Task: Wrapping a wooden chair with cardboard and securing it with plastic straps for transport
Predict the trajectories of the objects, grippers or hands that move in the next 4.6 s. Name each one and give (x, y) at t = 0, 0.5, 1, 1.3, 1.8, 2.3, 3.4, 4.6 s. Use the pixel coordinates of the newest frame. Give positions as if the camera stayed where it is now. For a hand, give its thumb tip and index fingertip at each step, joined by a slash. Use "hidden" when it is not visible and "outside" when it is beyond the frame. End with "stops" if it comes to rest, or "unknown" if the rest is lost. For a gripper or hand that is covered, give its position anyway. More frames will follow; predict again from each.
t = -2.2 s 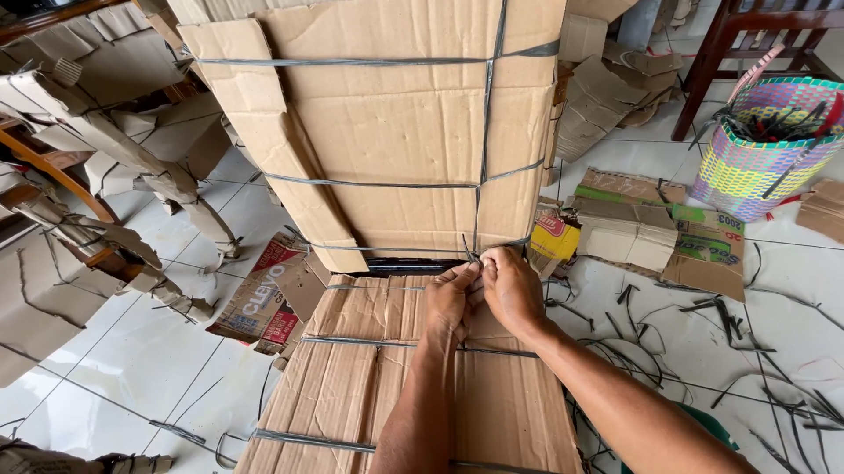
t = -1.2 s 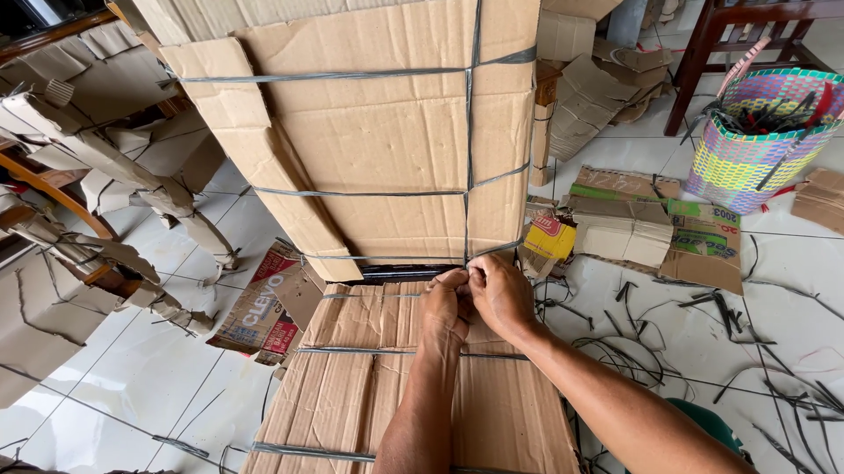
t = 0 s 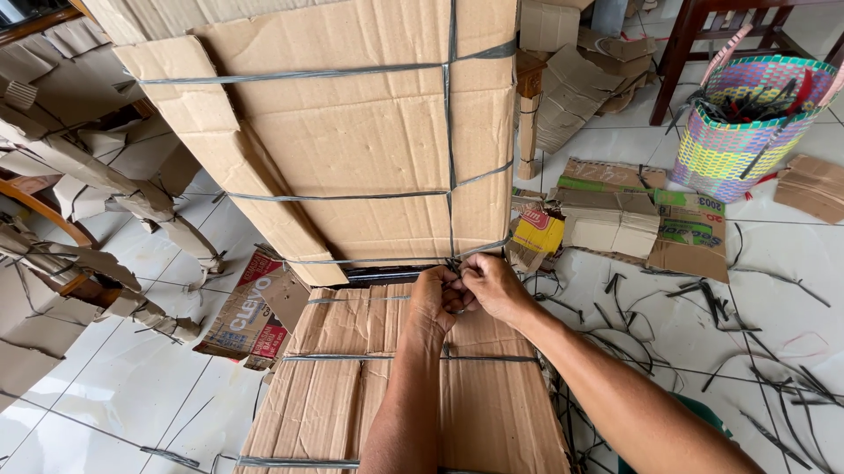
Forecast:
left hand: (457, 277)/(451, 278) (462, 269)/(452, 262) (427, 257)/(441, 269) (414, 249)/(428, 255) (434, 264)/(442, 265) (459, 282)/(470, 269) (457, 286)/(435, 278) (408, 259)/(415, 270)

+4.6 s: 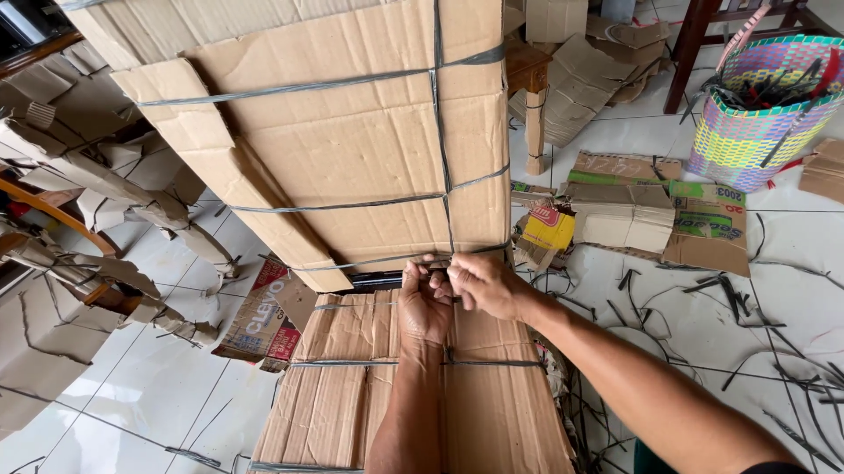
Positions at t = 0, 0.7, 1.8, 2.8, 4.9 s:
cardboard-wrapped wooden chair: (385, 263) (385, 263) (401, 318) (422, 340) (457, 369)
knotted grey plastic strap: (451, 255) (453, 257) (463, 268) stops
dark grey plastic strap: hidden hidden hidden (656, 348) (486, 298)
left hand: (411, 260)/(418, 271) (421, 256)/(427, 270) (293, 427)/(291, 471) outside (336, 449)/outside
right hand: (453, 271)/(447, 282) (484, 305)/(474, 294) (592, 376)/(568, 400) (624, 272)/(607, 279) (752, 184)/(724, 204)

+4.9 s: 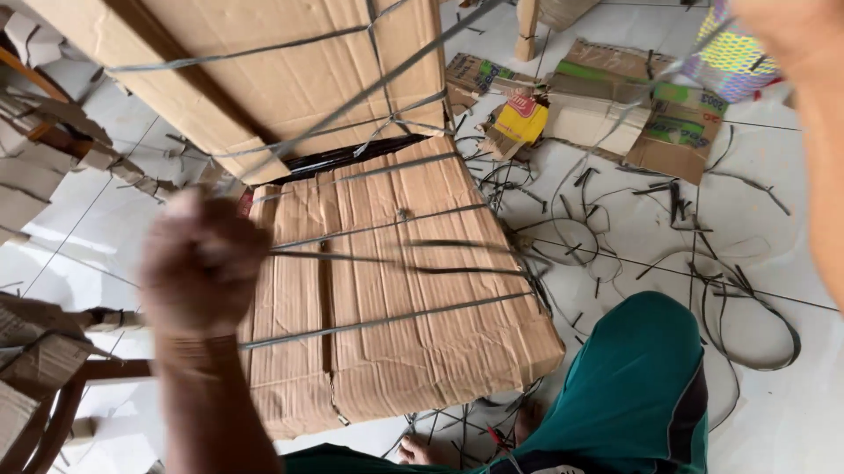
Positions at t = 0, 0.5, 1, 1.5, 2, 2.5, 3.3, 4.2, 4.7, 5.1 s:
dark grey plastic strap: (363, 99) (393, 127) (385, 329) (396, 278) (375, 310) (392, 369) (425, 370) (385, 444) (377, 339) (452, 355)
left hand: (205, 217)/(189, 247) (165, 247)/(184, 257) (282, 189)/(306, 195) (328, 282)/(317, 302) outside outside (363, 391)/(396, 405) outside (149, 473)/outside (441, 374)/(440, 390)
right hand: (663, 10)/(640, 42) (698, 19)/(669, 30) (362, 310)/(358, 270) (417, 183)/(411, 211) (661, 120)/(640, 128) (665, 173)/(665, 182) (517, 368)/(507, 388) (613, 345)/(609, 367) (704, 221)/(692, 220) (470, 390)/(443, 325)

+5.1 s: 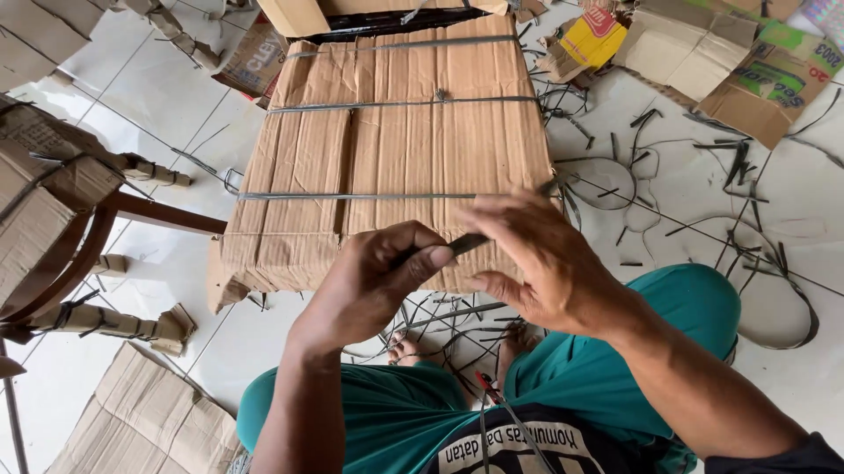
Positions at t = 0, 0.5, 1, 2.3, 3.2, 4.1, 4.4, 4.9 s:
cardboard-wrapped wooden chair: (396, 118) (396, 118) (396, 118) (396, 118) (396, 118) (396, 118) (407, 76) (389, 38)
dark grey plastic strap: (464, 244) (401, 232) (396, 263) (436, 316) (424, 174) (447, 183) (436, 112) (450, 122)
left hand: (449, 258)/(444, 274) (204, 261)/(200, 274) (511, 360)/(502, 291) (289, 336)/(283, 306) (243, 220)/(250, 248) (227, 226)/(245, 237) (351, 234)/(356, 213) (354, 203)/(366, 214)
right hand: (475, 283)/(461, 214) (584, 268)/(595, 280) (474, 312)/(461, 322) (502, 324)/(517, 334) (619, 111)/(615, 141) (670, 147)/(663, 183) (573, 229)/(554, 243) (560, 200)/(531, 228)

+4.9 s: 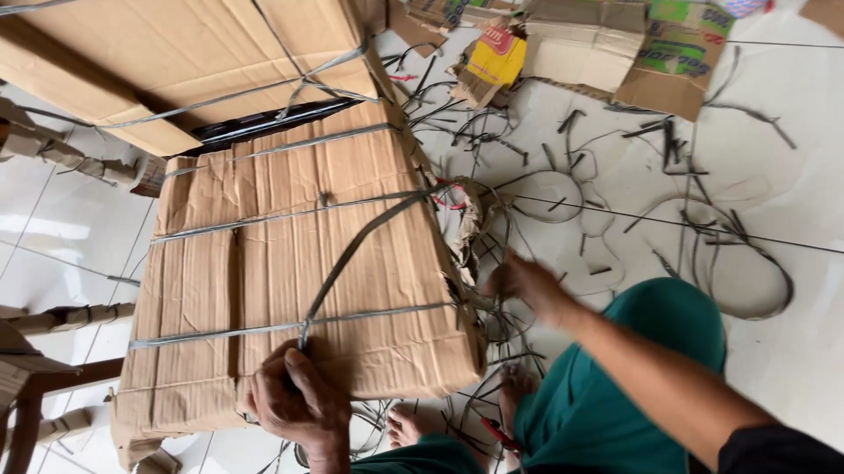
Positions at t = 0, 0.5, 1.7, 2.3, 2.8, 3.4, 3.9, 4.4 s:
dark grey plastic strap: (363, 237) (383, 246) (365, 278) (346, 298) stops
thin grey plastic strap: (561, 184) (558, 190) (487, 303) (474, 71) (310, 349) (384, 337) (337, 279) (435, 353)
left hand: (286, 353)/(304, 355) (295, 346)/(313, 346) (294, 399)/(292, 439) (141, 433)/(164, 393) (334, 371)/(352, 368) (375, 368)/(397, 384) (196, 367)/(215, 357) (448, 387)/(394, 310)
right hand: (510, 248)/(490, 285) (550, 235)/(547, 206) (629, 226)/(612, 225) (702, 107)/(681, 131) (488, 316)/(463, 261) (394, 363)/(415, 364) (590, 219)/(568, 246) (492, 261)/(502, 290)

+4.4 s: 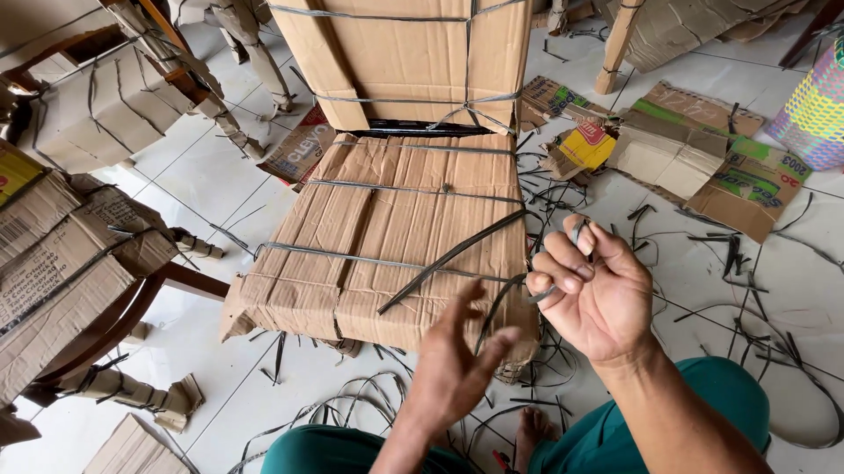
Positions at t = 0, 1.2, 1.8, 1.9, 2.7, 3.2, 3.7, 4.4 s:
thin grey plastic strap: (527, 287) (520, 268) (511, 277) (487, 280) (506, 286) (633, 323) (528, 307) (510, 264)
left hand: (518, 334)/(483, 278) (509, 299)/(517, 317) (478, 314)/(486, 325) (461, 301)/(470, 315) (273, 321)/(259, 310) (485, 285)/(487, 283) (512, 301)/(518, 300) (298, 293)/(302, 296)
right hand: (588, 230)/(591, 250) (591, 284)/(586, 273) (527, 306)/(513, 319) (544, 301)/(522, 312) (701, 265)/(703, 267) (675, 271)/(660, 274) (541, 289)/(538, 350) (765, 222)/(750, 237)

